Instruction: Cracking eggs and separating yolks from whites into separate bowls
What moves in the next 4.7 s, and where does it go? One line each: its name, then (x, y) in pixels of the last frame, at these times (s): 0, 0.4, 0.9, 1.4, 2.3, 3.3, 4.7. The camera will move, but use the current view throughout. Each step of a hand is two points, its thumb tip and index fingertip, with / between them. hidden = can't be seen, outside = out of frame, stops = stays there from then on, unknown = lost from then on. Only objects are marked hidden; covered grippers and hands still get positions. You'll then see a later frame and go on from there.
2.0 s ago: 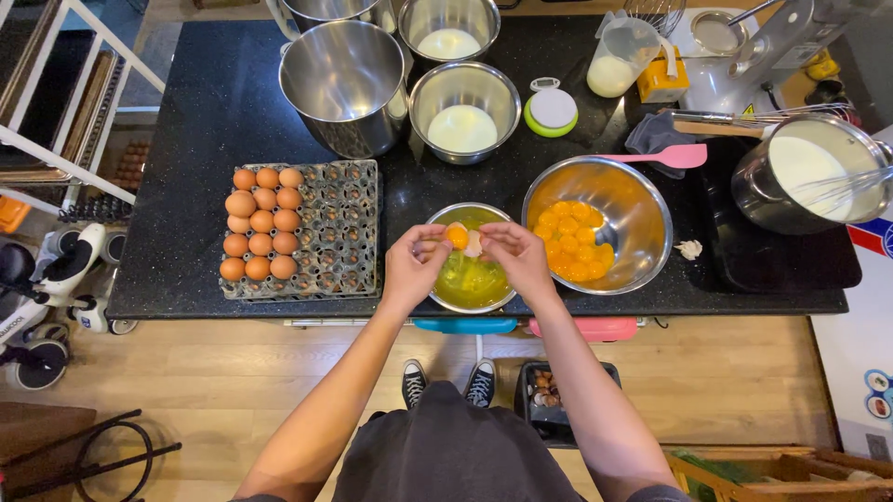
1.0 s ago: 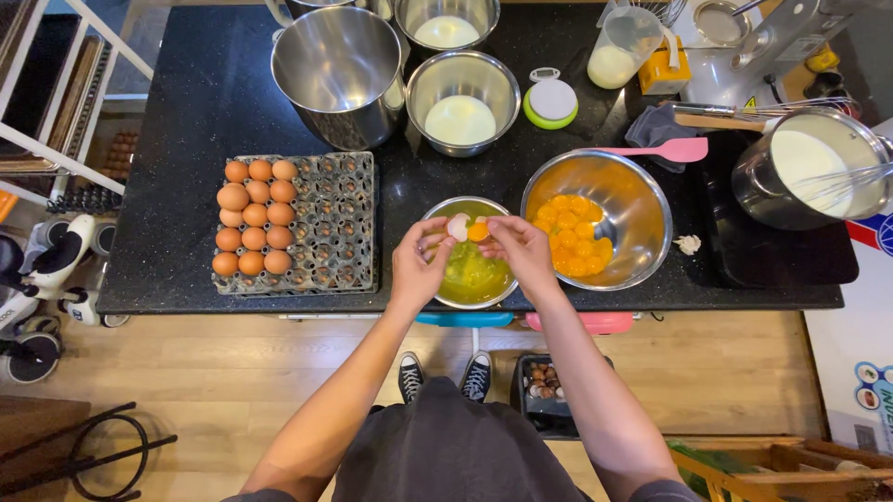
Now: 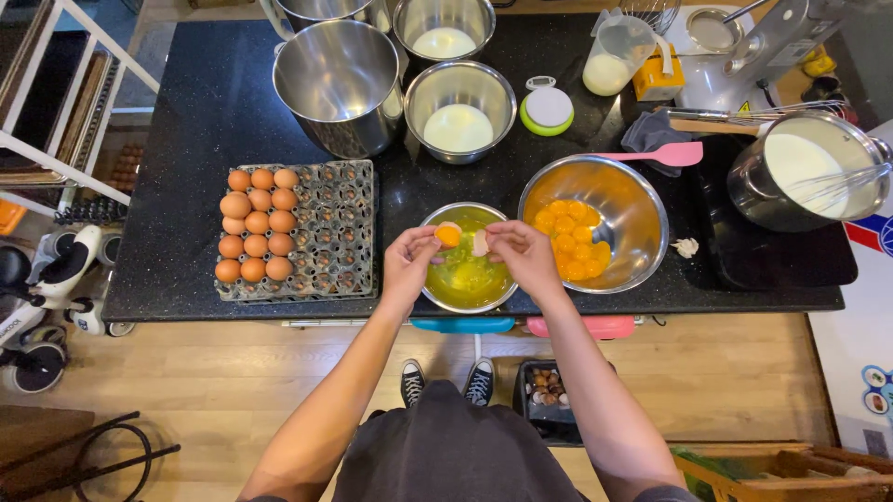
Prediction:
cracked eggshell half: (446, 234) (457, 236) (457, 236) (454, 240) (456, 246) (457, 259) hidden
left hand: (441, 240)/(437, 228) (456, 243)/(445, 234) (460, 242)/(451, 232) (451, 247)/(446, 235) (452, 253)/(450, 242) (448, 255)/(450, 250) (609, 268)/(600, 237)
right hand: (488, 242)/(487, 227) (478, 251)/(480, 231) (487, 242)/(483, 230) (495, 227)/(486, 220) (480, 231)/(474, 222) (482, 231)/(473, 228) (631, 276)/(624, 269)

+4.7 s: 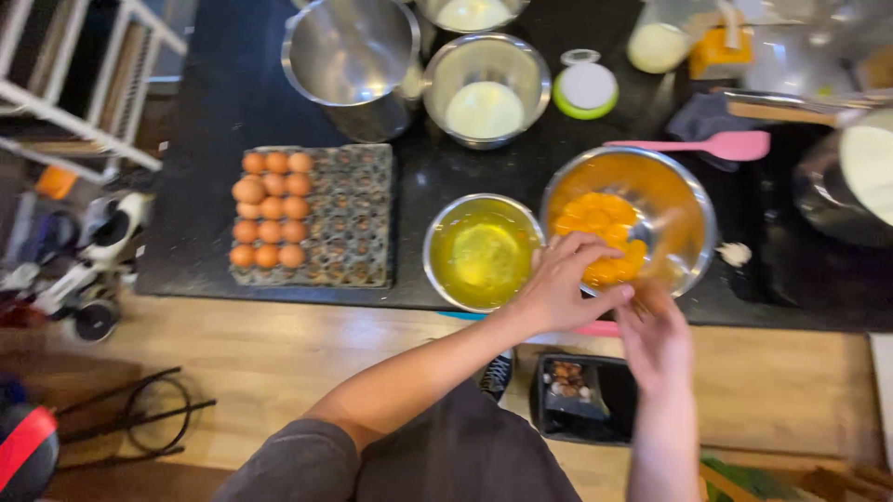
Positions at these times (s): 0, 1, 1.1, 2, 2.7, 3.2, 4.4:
brown egg: (292, 255) (275, 258) (286, 255) (377, 276) (237, 272) (265, 262) (283, 257)
left hand: (626, 294)/(620, 257) (284, 263)/(258, 251) (293, 254)/(269, 241) (377, 286)/(353, 267) (236, 278)/(197, 267) (268, 277)/(233, 252) (232, 218)/(197, 207)
right hand: (656, 294)/(649, 285) (514, 273)/(514, 261) (478, 278)/(479, 262) (371, 298)/(367, 256) (290, 305)/(295, 262) (289, 311)/(287, 264) (359, 306)/(365, 272)

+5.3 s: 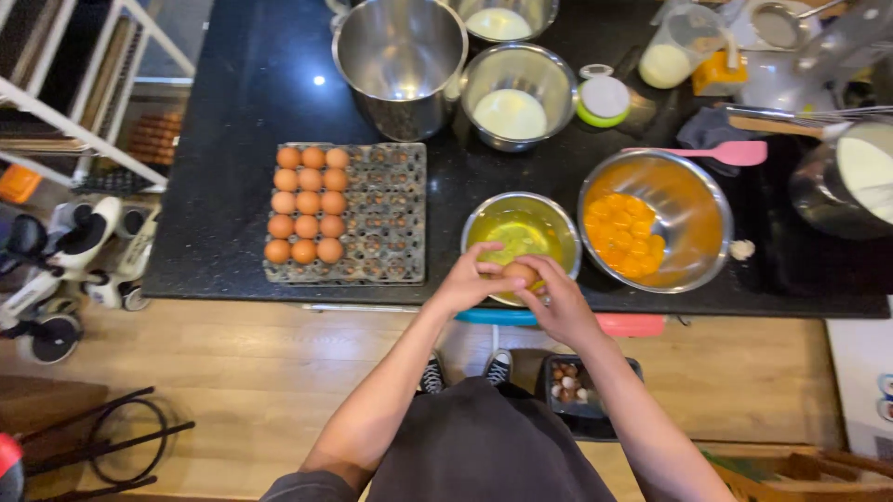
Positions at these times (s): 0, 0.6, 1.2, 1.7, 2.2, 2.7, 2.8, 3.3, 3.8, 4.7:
brown egg: (519, 275) (559, 264) (531, 260) (530, 259) (530, 262) (528, 262) (532, 260) (535, 252) (535, 246) (536, 243)
left hand: (519, 288)/(502, 248) (519, 266)/(508, 254) (550, 278)/(551, 250) (537, 269)/(525, 252) (540, 271)/(527, 255) (537, 274)/(527, 255) (537, 271)/(528, 252) (538, 260)/(528, 241) (528, 251)/(524, 239) (539, 246)/(530, 227)
right hand: (515, 291)/(516, 260) (560, 279)/(561, 252) (547, 258)/(550, 255) (541, 277)/(541, 249) (539, 275)/(540, 253) (538, 276)/(540, 253) (541, 275)/(542, 252) (555, 260)/(556, 235) (565, 255)/(565, 229) (570, 249)/(563, 231)

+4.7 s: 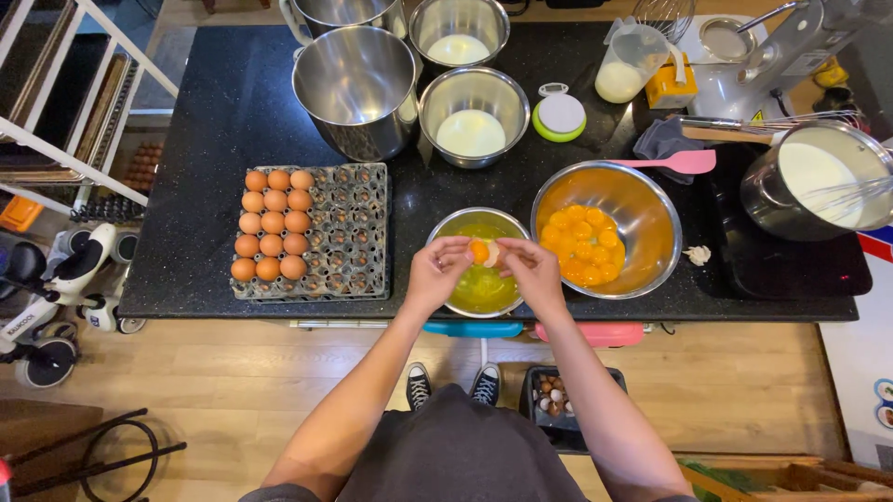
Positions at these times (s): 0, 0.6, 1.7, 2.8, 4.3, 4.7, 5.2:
brown egg: (484, 252) (502, 258) (500, 258) (493, 263) (439, 273) (553, 236) (573, 234)
cracked eggshell half: (476, 251) (470, 217) (476, 251) (475, 256) (425, 252) (466, 248) (515, 234)
left hand: (476, 255)/(469, 237) (476, 228)/(474, 209) (472, 253)/(465, 237) (473, 259)/(470, 245) (423, 254)/(417, 245) (461, 250)/(457, 241) (513, 235)/(506, 227)
right hand: (505, 257)/(499, 240) (512, 261)/(508, 244) (515, 260)/(508, 241) (504, 264)/(496, 243) (448, 266)/(435, 257) (570, 237)/(562, 217) (574, 237)/(583, 225)

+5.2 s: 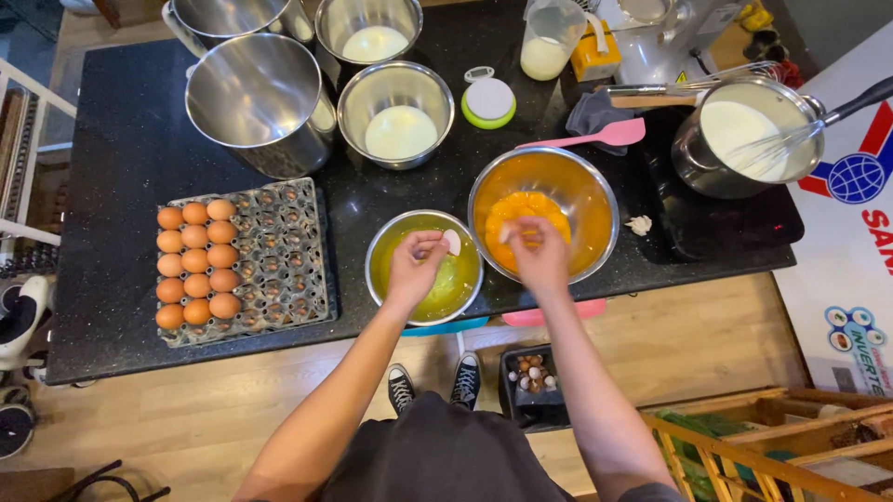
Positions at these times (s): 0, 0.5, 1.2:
brown egg: (509, 231) (465, 280) hidden
cracked eggshell half: (451, 241) (460, 277) hidden
left hand: (448, 243)/(441, 235) (453, 276)/(440, 254) (429, 298)/(423, 295)
right hand: (510, 235)/(518, 221) (470, 275)/(467, 267) (606, 369)/(609, 366)

